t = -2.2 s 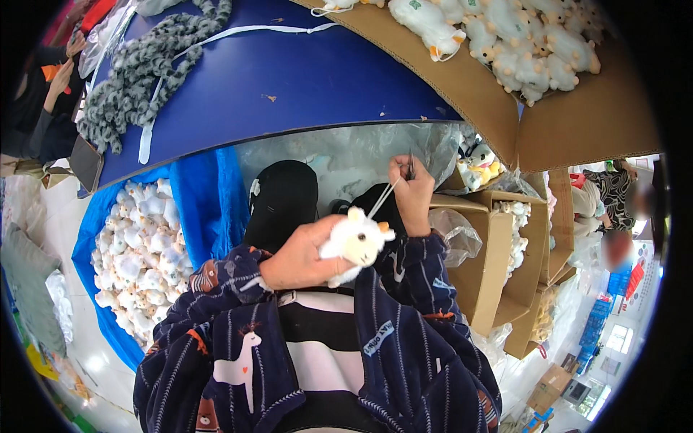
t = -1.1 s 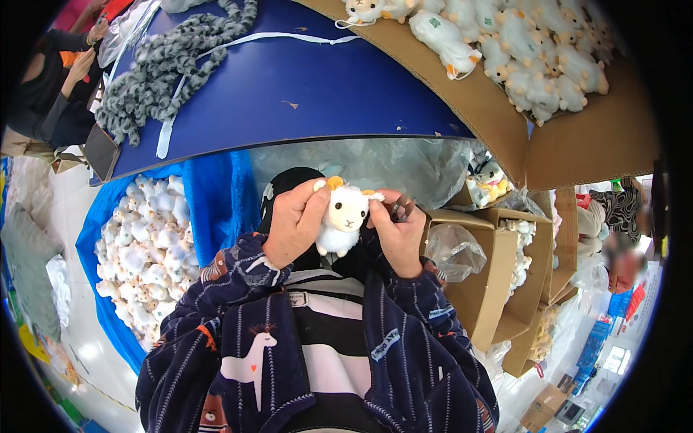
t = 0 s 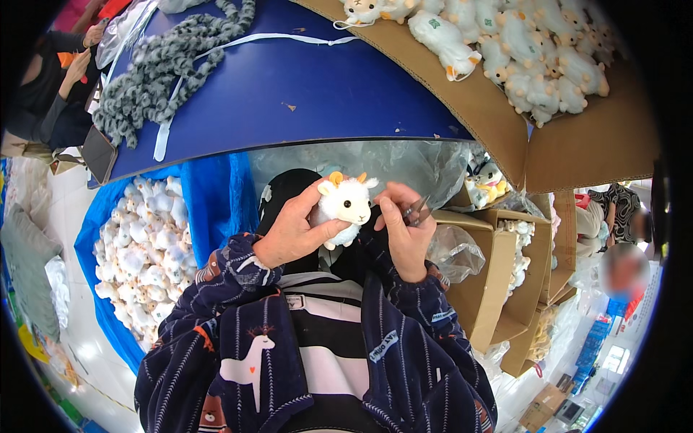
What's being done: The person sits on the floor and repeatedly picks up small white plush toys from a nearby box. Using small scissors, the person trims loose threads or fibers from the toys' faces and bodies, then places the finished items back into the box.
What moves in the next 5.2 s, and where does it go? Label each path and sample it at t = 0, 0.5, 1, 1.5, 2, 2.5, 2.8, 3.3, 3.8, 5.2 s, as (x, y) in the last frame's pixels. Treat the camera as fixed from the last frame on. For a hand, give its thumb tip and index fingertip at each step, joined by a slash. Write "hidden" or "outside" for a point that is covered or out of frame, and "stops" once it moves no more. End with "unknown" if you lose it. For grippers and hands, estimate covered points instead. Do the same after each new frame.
white plush goat with orange horns: (344, 208) (344, 207) (342, 191) (316, 178) (323, 182) (357, 189) (357, 186) (372, 167) (349, 211) (320, 238)
small metal thread scissors: (417, 211) (401, 217) (380, 222) (379, 148) (371, 82) (394, 95) stops
left hand: (347, 226)/(344, 180) (338, 223)/(344, 175) (330, 210)/(338, 174) (304, 198)/(313, 164) (299, 193)/(305, 161) (329, 208)/(342, 174) (340, 208)/(343, 171) (359, 178)/(358, 151) (324, 207)/(334, 186) (310, 250)/(321, 229)
right hand: (379, 204)/(379, 189) (367, 213)/(370, 205) (355, 215)/(361, 206) (371, 151)/(382, 126) (373, 97)/(381, 87) (572, 189)/(577, 190) (573, 168)/(576, 175) (568, 205)/(568, 203) (391, 237)/(384, 238) (328, 253)/(337, 255)

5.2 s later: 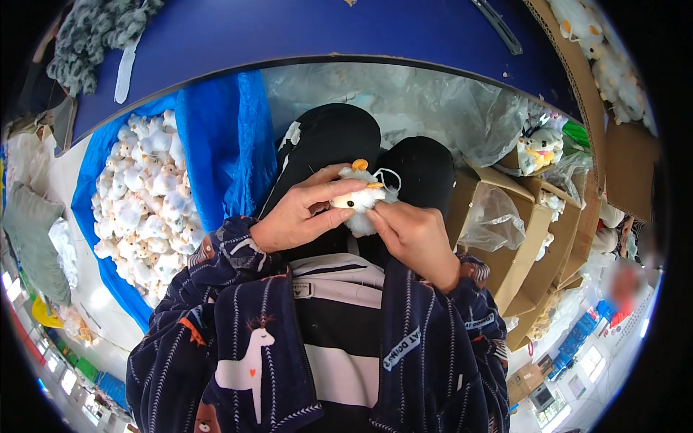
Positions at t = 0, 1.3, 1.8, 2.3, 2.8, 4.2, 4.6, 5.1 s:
left hand: (348, 214)/(366, 186) (352, 210)/(365, 193) (351, 205)/(364, 192) (354, 204)/(365, 193) (352, 204)/(365, 191) (354, 207)/(364, 189) (357, 207)/(367, 191) (359, 201)/(368, 187)
right hand: (372, 220)/(383, 222) (358, 223)/(363, 225) (364, 220)/(368, 225) (360, 221)/(362, 225) (364, 219)/(364, 225) (366, 218)/(364, 222) (365, 218)/(365, 221) (371, 221)/(371, 222)

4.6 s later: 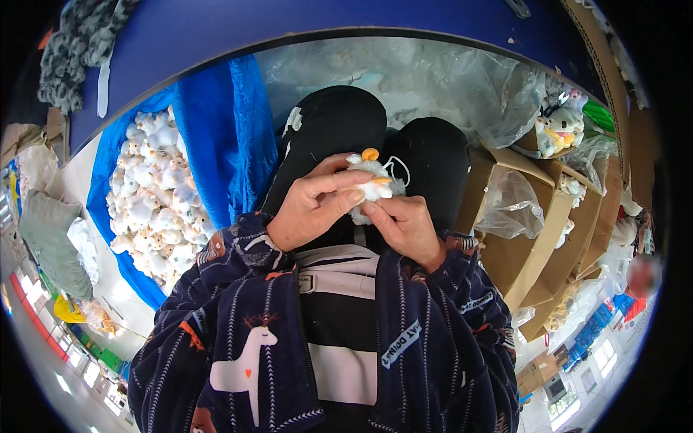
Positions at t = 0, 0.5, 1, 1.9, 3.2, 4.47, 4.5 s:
white plush goat with orange horns: (371, 185) (371, 186) (371, 184) (373, 185) (370, 186) (381, 213) (381, 214)
left hand: (356, 196)/(367, 177) (356, 189)/(368, 174) (357, 188)/(370, 173) (360, 187)/(371, 174) (364, 208)/(375, 171) (362, 205)/(380, 189) (363, 207)/(381, 191)
right hand: (365, 207)/(366, 210) (370, 211)/(372, 210) (370, 209)/(369, 208) (367, 207)/(365, 207) (378, 207)/(380, 208) (410, 220)/(415, 223) (406, 218)/(413, 222)

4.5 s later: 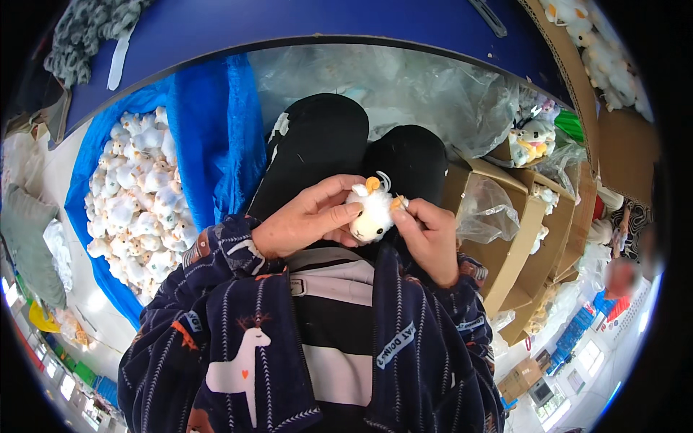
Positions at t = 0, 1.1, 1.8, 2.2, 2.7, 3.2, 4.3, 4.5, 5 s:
white plush goat with orange horns: (371, 211) (368, 194) (364, 199) (365, 196) (365, 198) stops
left hand: (356, 202)/(370, 190) (360, 227)/(388, 204) (354, 217)/(371, 203) (356, 225)/(370, 212) (356, 227)/(373, 213) (359, 227)/(371, 217) (365, 214)/(381, 207) stops
right hand: (395, 214)/(400, 220) (388, 230)/(402, 236) (369, 223)/(369, 235) (367, 229)/(370, 238) (371, 230)/(377, 239) (371, 235)/(373, 240) (383, 229)/(389, 234) (380, 227)/(383, 233) (373, 223)/(371, 229)

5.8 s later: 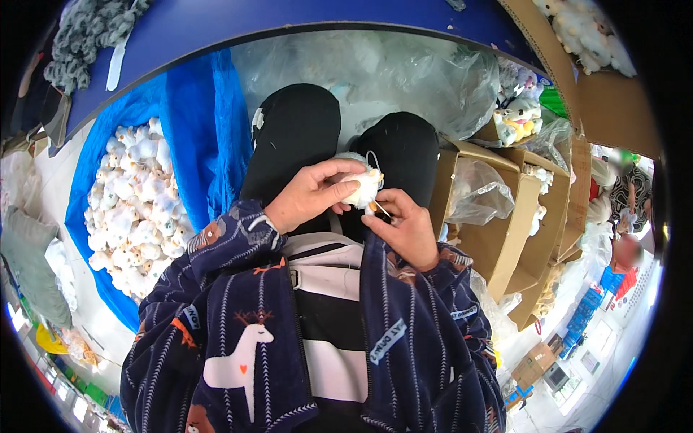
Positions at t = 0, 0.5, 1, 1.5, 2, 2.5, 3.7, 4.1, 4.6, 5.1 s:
white plush goat with orange horns: (361, 184) (345, 170) (347, 168) (347, 174) (327, 161) (349, 179) (343, 166) (340, 168) (323, 141) (320, 139)
awl with beige handle: (383, 211) (388, 167) (454, 130) (519, 93) (571, 66) stops
left hand: (353, 183)/(362, 172) (328, 172)/(331, 166) (339, 191)/(338, 139) (340, 191)/(345, 151) (333, 184)/(324, 139) (351, 204)/(346, 153) (350, 182)/(342, 136) (353, 172)/(348, 129) (321, 129)/(319, 109) (317, 161)/(314, 152)
right hand: (369, 215)/(377, 200) (385, 168)/(388, 155) (551, 56)/(547, 58) (546, 44)/(540, 47) (506, 94)/(510, 78) (376, 168)/(369, 155) (356, 180)/(364, 151) (352, 170)/(351, 139) (344, 172)/(348, 158) (340, 151)/(344, 148)

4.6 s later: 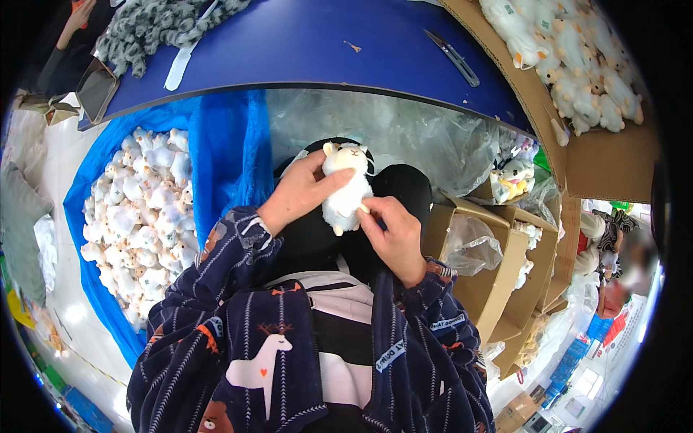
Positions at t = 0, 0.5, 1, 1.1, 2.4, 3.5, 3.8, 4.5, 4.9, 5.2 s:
white plush goat with orange horns: (346, 185) (345, 183) (347, 180) (346, 179) (350, 171) (313, 175) (330, 172) (317, 175) (304, 176) (170, 167)
left hand: (347, 175)/(345, 157) (340, 202)/(339, 194) (333, 200)/(336, 187) (330, 201)/(334, 186) (333, 193)/(338, 171) (311, 197)/(322, 176) (322, 199)/(330, 173) (320, 185)/(322, 164) (306, 185)/(307, 165) (176, 189)/(167, 163)
right hand: (361, 215)/(367, 203) (359, 197)/(363, 194) (360, 222)/(366, 210) (360, 221)/(366, 210) (361, 214)/(366, 206) (336, 228)/(334, 211) (338, 220)/(349, 183) (337, 219)/(340, 206) (328, 210)/(328, 197) (437, 80)/(442, 68)

